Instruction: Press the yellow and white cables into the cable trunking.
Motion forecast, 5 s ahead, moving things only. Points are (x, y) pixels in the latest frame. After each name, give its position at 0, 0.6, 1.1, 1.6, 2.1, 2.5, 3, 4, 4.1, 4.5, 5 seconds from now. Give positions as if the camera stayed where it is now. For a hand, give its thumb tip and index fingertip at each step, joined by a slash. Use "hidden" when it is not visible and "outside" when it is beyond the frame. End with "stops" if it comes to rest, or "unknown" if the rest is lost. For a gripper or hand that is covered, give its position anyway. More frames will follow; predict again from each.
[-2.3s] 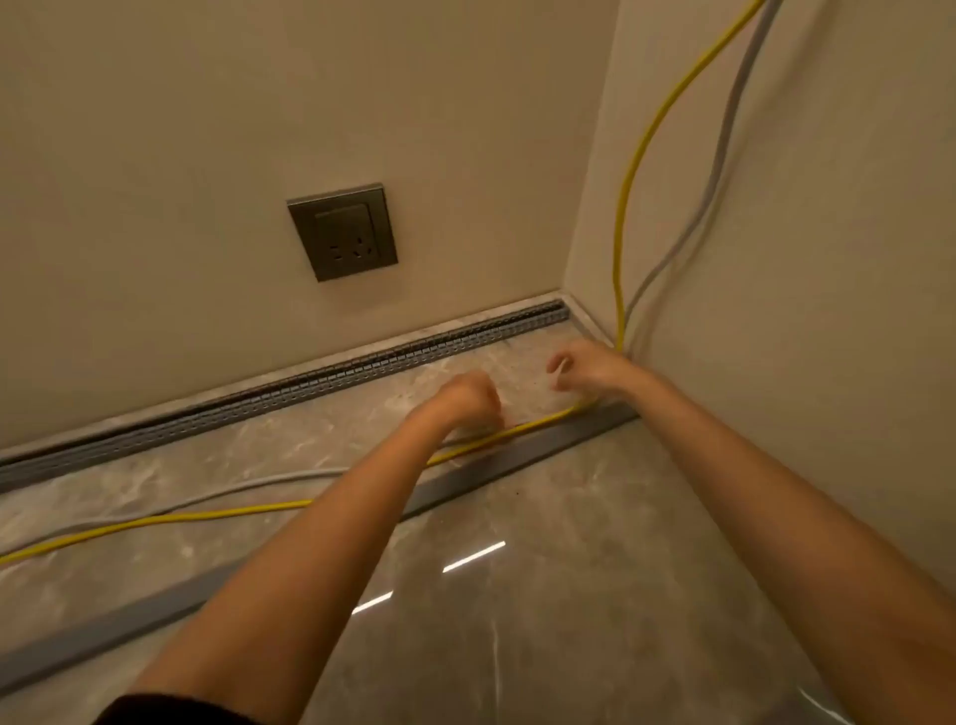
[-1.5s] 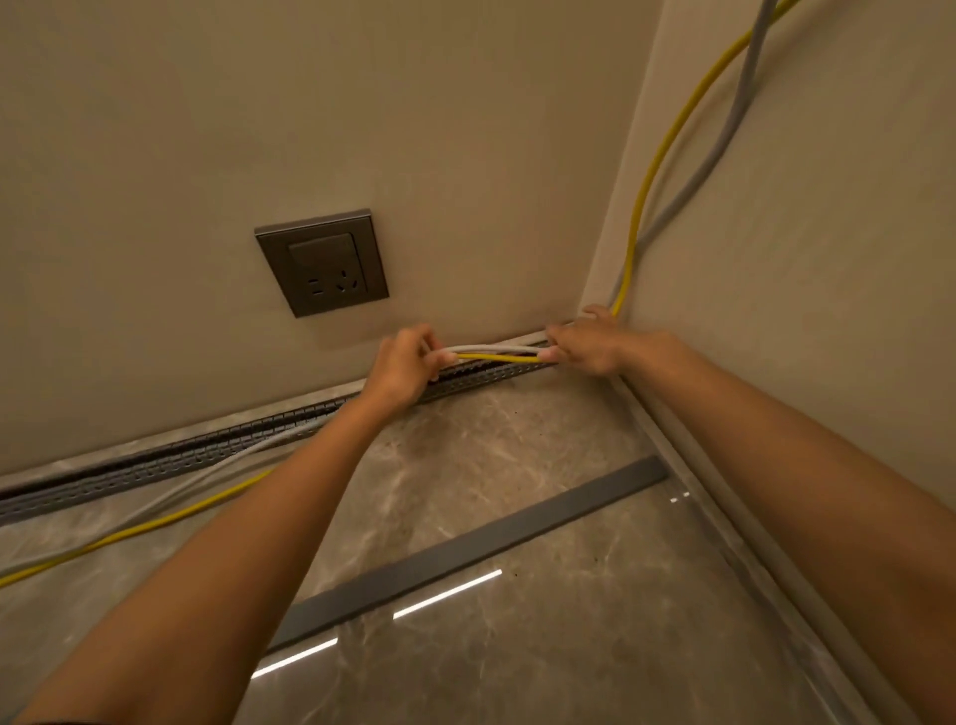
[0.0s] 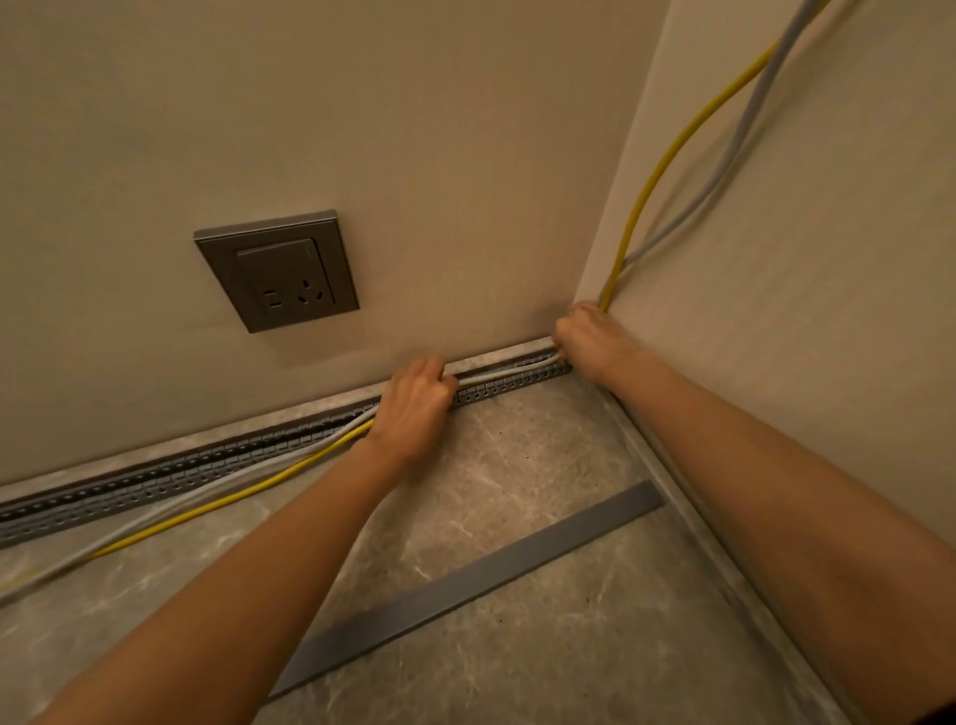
yellow and white cables: (351, 428) (353, 423) (349, 421) (256, 465) (167, 491) (166, 480) (172, 480) (153, 488) (115, 511) (166, 481) (149, 464)
left hand: (418, 430)/(424, 417) (428, 465)/(438, 435) (440, 389)/(447, 375) (369, 416)/(363, 389) (292, 438)/(293, 427) (295, 426)/(289, 426) (299, 419)/(311, 418) (257, 446)/(277, 419) (221, 451)/(221, 430) (94, 507)/(95, 471) (80, 476)/(82, 472)
right hand: (576, 342)/(566, 341) (569, 327)/(559, 324) (557, 351)/(554, 344) (485, 386)/(469, 368) (404, 398)/(396, 396) (404, 400)/(394, 398) (404, 406)/(399, 398) (370, 415)/(356, 402) (343, 421)/(329, 410) (255, 442)/(250, 437) (266, 431)/(266, 423)

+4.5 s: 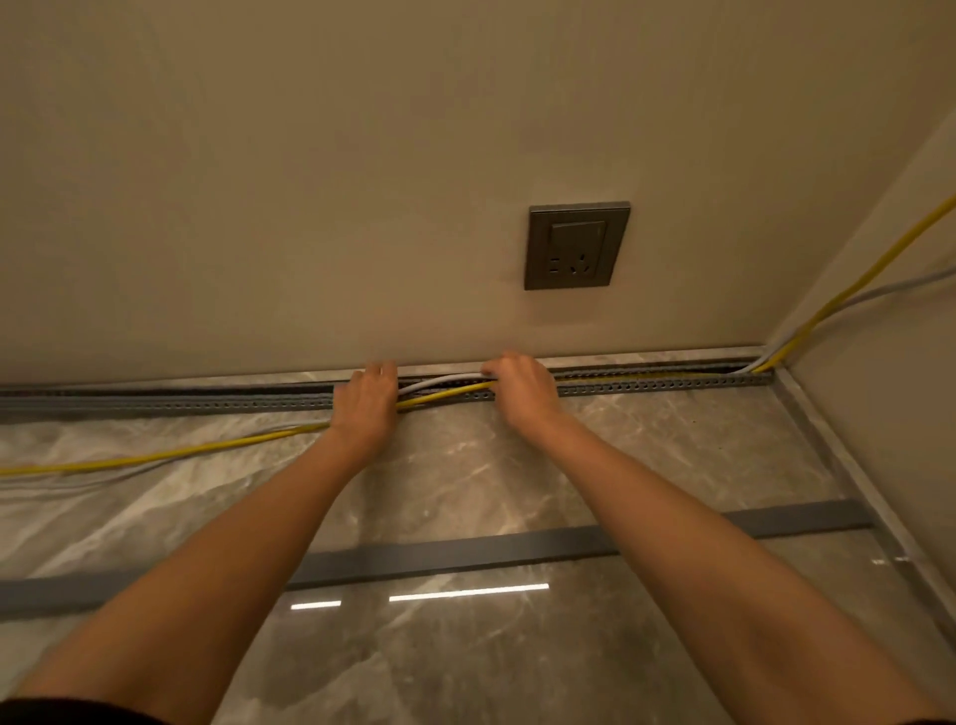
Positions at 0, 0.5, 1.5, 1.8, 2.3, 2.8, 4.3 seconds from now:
yellow and white cables: (426, 393) (420, 378) (442, 389) (418, 389) (294, 395) (275, 392) (319, 395)
left hand: (384, 398)/(384, 374) (379, 374)/(377, 372) (392, 397)/(400, 392) (370, 394)/(391, 374) (246, 408)/(245, 400) (230, 404)/(194, 418) (261, 405)/(268, 404)
right hand: (497, 378)/(488, 375) (506, 371)/(499, 367) (491, 389)/(495, 385) (470, 395)/(462, 383) (350, 390)/(340, 376) (338, 383)/(334, 377) (339, 404)/(332, 388)

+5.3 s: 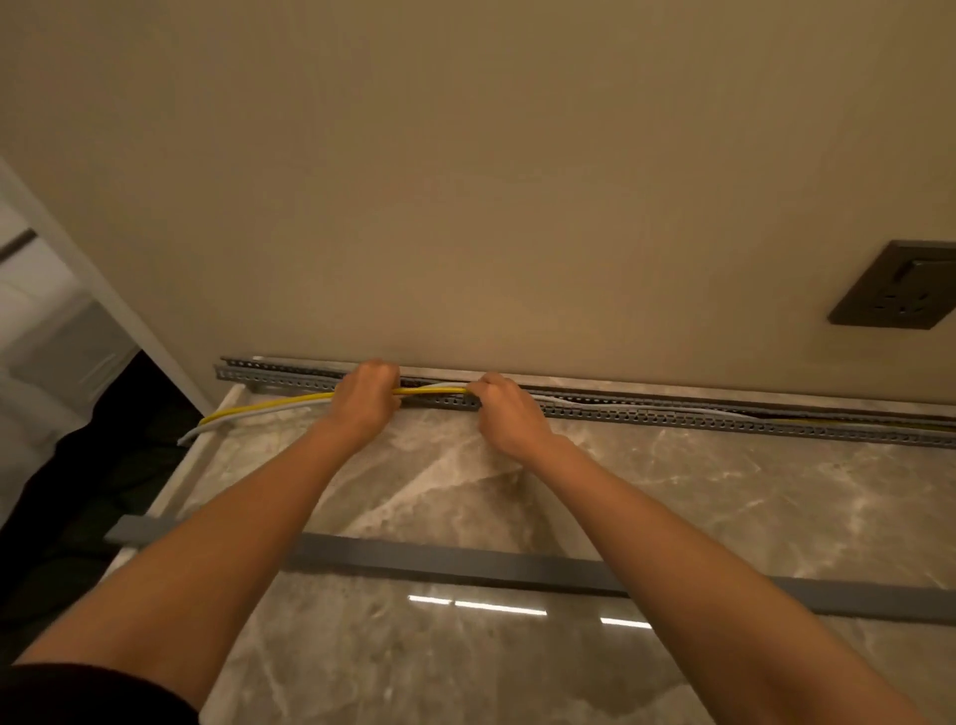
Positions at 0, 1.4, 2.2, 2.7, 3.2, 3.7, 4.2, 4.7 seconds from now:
yellow and white cables: (448, 390) (459, 395) (453, 393) (359, 378) (354, 382) (350, 375) (352, 378) (364, 377)
left hand: (394, 395)/(389, 387) (311, 438)/(332, 416) (355, 382)/(366, 379) (269, 375)/(242, 369) (244, 385)/(243, 400) (221, 371)/(214, 372) (214, 369)/(221, 372) (248, 378)/(255, 362)
right hand: (494, 406)/(476, 388) (444, 404)/(449, 391) (437, 391)/(439, 380) (324, 377)/(327, 370) (312, 368)/(315, 362) (312, 367)/(314, 368) (311, 370)/(313, 370) (333, 387)/(323, 350)

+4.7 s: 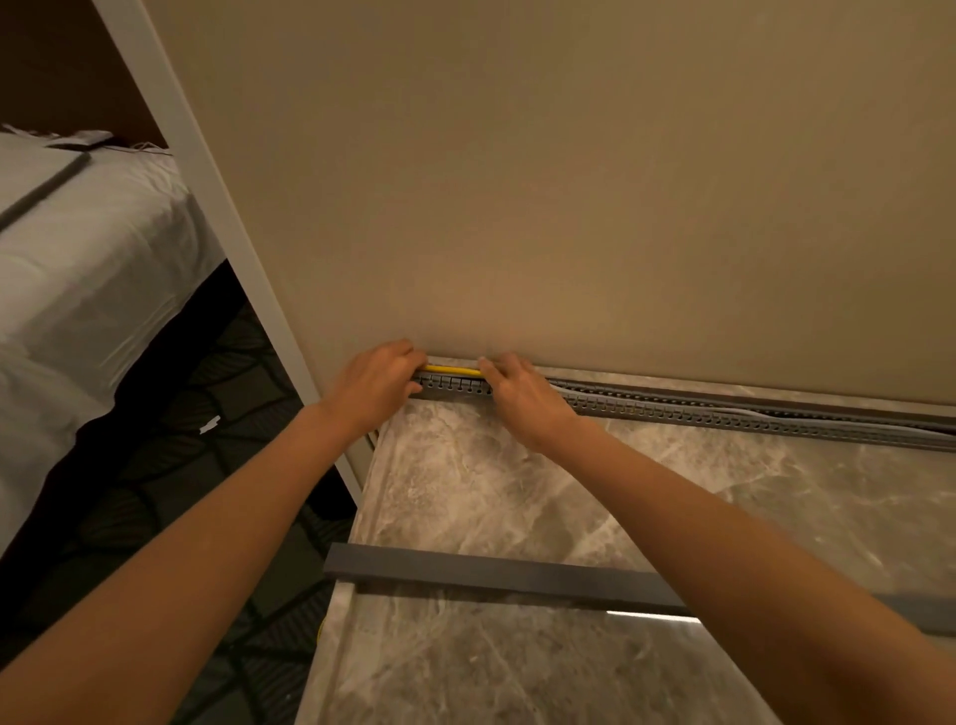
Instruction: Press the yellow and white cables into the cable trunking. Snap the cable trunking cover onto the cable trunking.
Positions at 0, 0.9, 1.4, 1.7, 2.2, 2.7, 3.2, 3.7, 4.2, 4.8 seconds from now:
yellow and white cables: (460, 372) (506, 381) (546, 383) outside stops
long grey trunking cover: (635, 590) (635, 590) (635, 590) (635, 590) (917, 615) (904, 548) outside (955, 457) outside outside
left hand: (418, 380)/(417, 361) (461, 384)/(466, 375) (490, 382)/(495, 372) (674, 471)/(643, 468) (923, 640)/(896, 582) outside outside outside outside outside
right hand: (512, 392)/(491, 350) (544, 397)/(534, 381) (603, 434)/(578, 391) (763, 502)/(735, 489) outside/(941, 587) outside outside outside outside outside

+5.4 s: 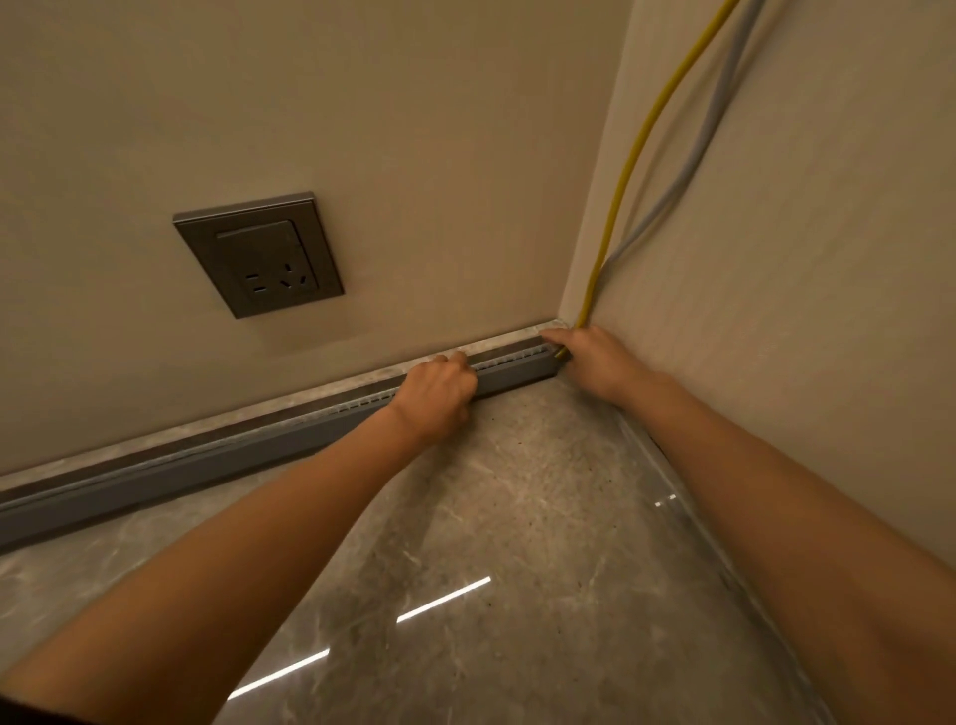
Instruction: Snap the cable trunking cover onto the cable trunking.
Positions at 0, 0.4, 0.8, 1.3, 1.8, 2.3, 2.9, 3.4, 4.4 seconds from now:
long grey trunking cover: (284, 445) (289, 444) (289, 440) (287, 450) (291, 453) (295, 451) (211, 473) (217, 474) (157, 491)
grey slotted cable trunking: (284, 426) (288, 425) (287, 425) (285, 430) (288, 433) (293, 430) (224, 444) (233, 443) (194, 455)
left hand: (459, 387)/(458, 370) (475, 375)/(477, 357) (466, 376)/(467, 366) (478, 390)/(469, 363) (496, 385)/(482, 368) (496, 387)/(486, 375) (394, 420)/(384, 408) (393, 418)/(381, 402) (323, 446)/(315, 417)
right hand: (573, 357)/(538, 331) (551, 375)/(535, 340) (543, 357)/(537, 343) (546, 374)/(530, 341) (544, 381)/(534, 357) (549, 379)/(545, 361) (433, 415)/(433, 381) (435, 412)/(440, 388) (357, 436)/(362, 397)

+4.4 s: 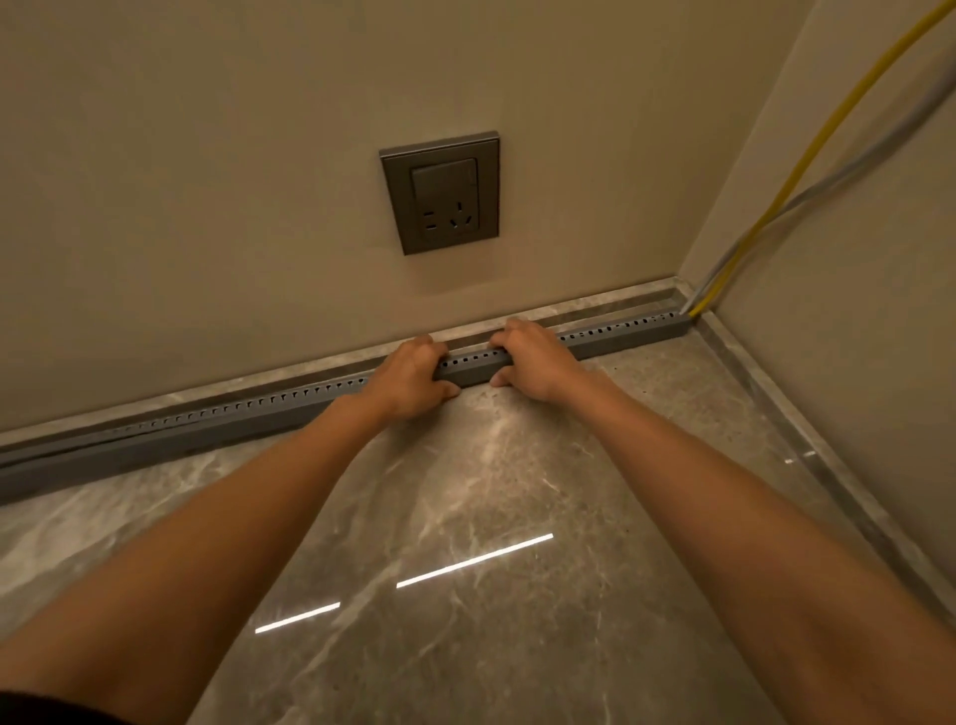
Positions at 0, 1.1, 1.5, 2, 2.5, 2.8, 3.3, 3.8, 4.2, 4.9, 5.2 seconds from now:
long grey trunking cover: (306, 414) (267, 420) (266, 420) (264, 422) (205, 437) (206, 435) (196, 436) (191, 436) (248, 424) (186, 438) (165, 438)
grey slotted cable trunking: (306, 393) (266, 401) (264, 400) (262, 403) (202, 416) (204, 416) (194, 417) (188, 420) (244, 407) (183, 420) (163, 423)
left hand: (459, 382)/(447, 357) (340, 407)/(331, 387) (298, 411)/(292, 394) (286, 419)/(285, 393) (174, 444)/(187, 419) (177, 439)/(188, 416) (165, 442)/(175, 425) (102, 449)/(117, 433) (101, 446)/(113, 432) outside outside
right hand: (489, 376)/(489, 341) (381, 407)/(399, 382) (333, 414)/(350, 385) (325, 416)/(343, 391) (208, 442)/(231, 410) (212, 436)/(232, 405) (207, 440)/(230, 414) (130, 456)/(162, 420) (134, 447)/(156, 415) (23, 481)/(71, 449) (18, 482)/(55, 452)

